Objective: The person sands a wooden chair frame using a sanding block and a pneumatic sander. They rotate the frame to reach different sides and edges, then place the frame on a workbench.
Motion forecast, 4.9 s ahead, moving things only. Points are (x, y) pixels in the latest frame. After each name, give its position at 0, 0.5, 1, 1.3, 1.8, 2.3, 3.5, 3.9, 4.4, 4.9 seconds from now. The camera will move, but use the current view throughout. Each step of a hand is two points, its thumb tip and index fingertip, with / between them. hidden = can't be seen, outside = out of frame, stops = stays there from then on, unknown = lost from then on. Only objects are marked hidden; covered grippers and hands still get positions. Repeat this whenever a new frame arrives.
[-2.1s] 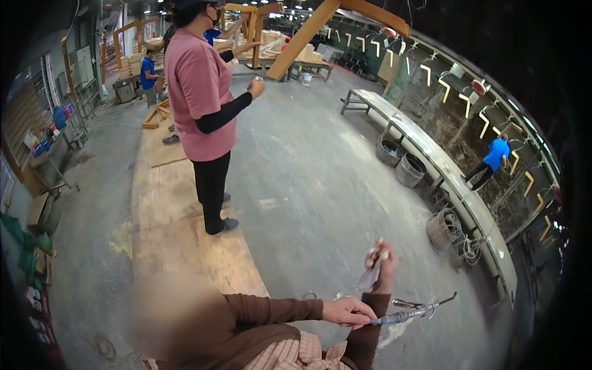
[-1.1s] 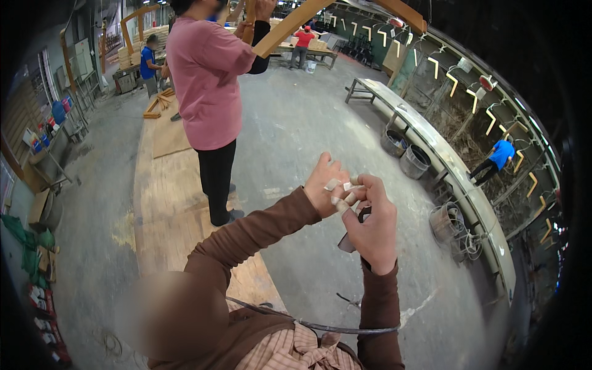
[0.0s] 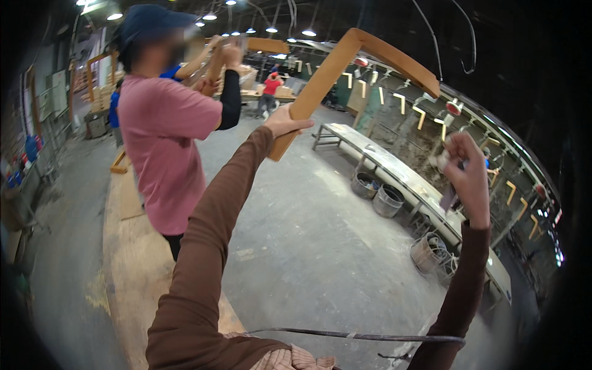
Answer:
L-shaped wooden chair frame: (328, 72) (346, 71) (344, 70) (321, 53) (324, 33) (326, 11) (303, 362) outside outside hidden
folded piece of sandpaper: (450, 196) (405, 84) (407, 79) (467, 113) (466, 121) (465, 106) hidden hidden hidden hidden
left hand: (312, 125)/(301, 110) (317, 152)/(305, 132) (308, 154)/(299, 133) (275, 135)/(270, 111) (266, 113)/(261, 95) (253, 85)/(249, 65) (298, 358)/(295, 358) outside outside unknown
right hand: (445, 162)/(448, 147) (395, 54)/(405, 45) (396, 51)/(411, 42) (463, 79)/(469, 91) (463, 85)/(458, 95) (474, 86)/(477, 89) unknown

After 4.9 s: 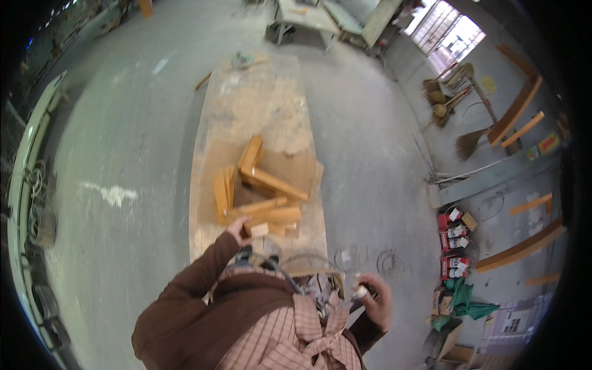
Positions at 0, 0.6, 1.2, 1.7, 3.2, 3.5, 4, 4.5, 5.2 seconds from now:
L-shaped wooden chair frame: (252, 210) (261, 188) (255, 168) (264, 176) stops
folded piece of sandpaper: (359, 300) (364, 285) (360, 259) (361, 253) hidden hidden hidden outside outside
left hand: (251, 215)/(253, 220) (274, 188)/(271, 192) (269, 164)/(266, 169) (273, 222)/(264, 225) (271, 194)/(266, 194) (265, 231)/(263, 226) (256, 246)/(259, 233) (238, 249)/(241, 246) (295, 287)/(299, 284)
right hand: (357, 292)/(359, 279) (365, 272)/(366, 265) (358, 246)/(361, 245) (361, 238)/(363, 238) (377, 242)/(379, 247) (377, 255)/(378, 258) (361, 345)/(365, 340) outside outside

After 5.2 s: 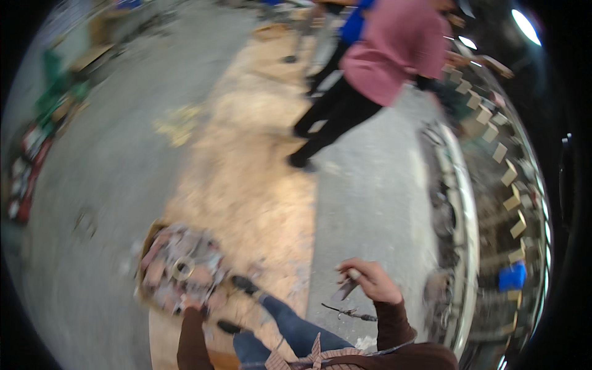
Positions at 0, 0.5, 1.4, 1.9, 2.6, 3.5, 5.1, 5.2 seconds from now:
roll of masking tape: (182, 269) (182, 269) (173, 318) hidden hidden outside outside outside
folded piece of sandpaper: (347, 286) (351, 270) (317, 258) hidden hidden hidden hidden hidden
left hand: (196, 294)/(191, 292) (192, 276)/(184, 276) (163, 324)/(158, 312) unknown
right hand: (353, 272)/(341, 267) (356, 254)/(346, 248) (272, 254)/(251, 243) outside unknown

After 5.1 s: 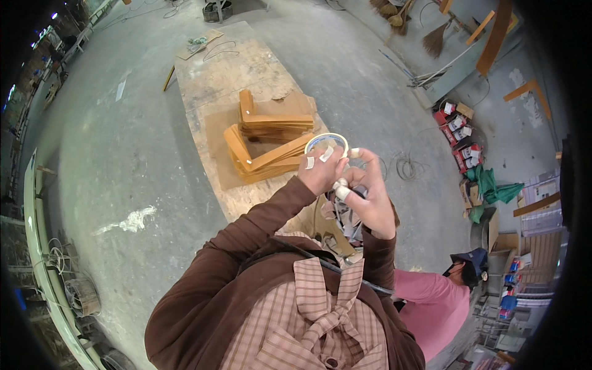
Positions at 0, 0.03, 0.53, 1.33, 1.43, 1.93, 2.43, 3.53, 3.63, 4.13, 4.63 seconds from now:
roll of masking tape: (327, 147) (325, 147) (325, 156) (331, 177) (332, 177) (330, 183) (322, 189) (335, 185) (338, 183) (320, 170) (318, 175)
left hand: (345, 164)/(338, 158) (345, 163)/(338, 158) (343, 172)/(337, 174) (337, 198)/(332, 188) (339, 199)/(334, 187) (341, 205)/(337, 189) (332, 202)/(329, 197) (343, 201)/(343, 194) (347, 199)/(345, 192) (333, 185)/(331, 186) (331, 198)/(331, 193)
right hand: (344, 192)/(355, 153) (340, 192)/(350, 153) (333, 192)/(350, 159) (350, 195)/(354, 174) (350, 196)/(354, 175) (349, 200)/(349, 179) (349, 207)/(350, 191) (359, 191)/(364, 183) (371, 187)/(381, 176) (335, 206)/(338, 174) (331, 199)/(338, 173)

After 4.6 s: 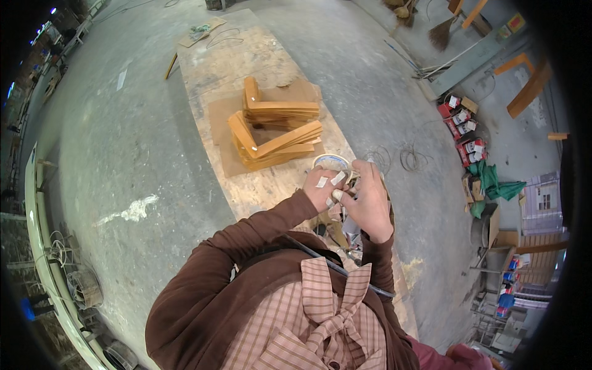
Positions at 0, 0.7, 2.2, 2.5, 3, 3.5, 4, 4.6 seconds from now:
roll of masking tape: (331, 166) (340, 177) (339, 183) (356, 182) (346, 177) (325, 199) (364, 218) (364, 218)
folded piece of sandpaper: hidden hidden hidden (380, 217) (407, 247) (425, 269) (433, 286) (408, 211)
left hand: (345, 191)/(344, 185) (343, 196)/(348, 185) (349, 200)/(348, 194) (367, 202)/(365, 196) (351, 208)/(361, 198) (330, 206)/(328, 206) (331, 229)/(334, 216) (280, 220)/(274, 214)
right hand: (347, 192)/(354, 165) (361, 191)/(365, 169) (359, 201)/(366, 185) (392, 196)/(406, 181) (366, 205)/(379, 173) (444, 252)/(449, 248) (450, 274)/(451, 272) (416, 191)/(416, 184)

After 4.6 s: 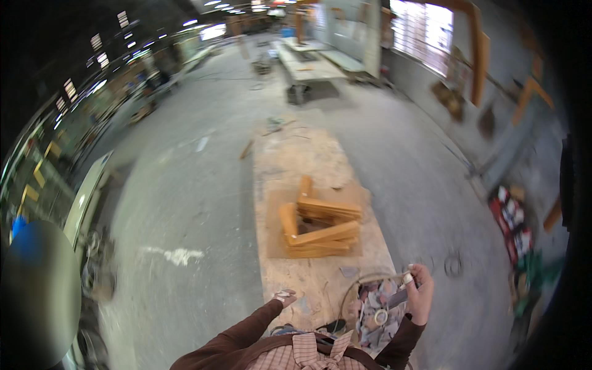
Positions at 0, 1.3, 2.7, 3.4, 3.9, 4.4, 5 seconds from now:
L-shaped wooden chair frame: hidden hidden hidden (28, 267) (24, 259) (38, 283) (28, 267)
folded piece of sandpaper: (398, 298) (192, 343) outside outside (176, 358) (185, 368) (174, 361)
right hand: (409, 279)/(410, 272) (169, 341)/(164, 336) outside (149, 359)/(146, 369) (157, 363)/(138, 349) outside/(142, 358) (150, 366)/(130, 345)

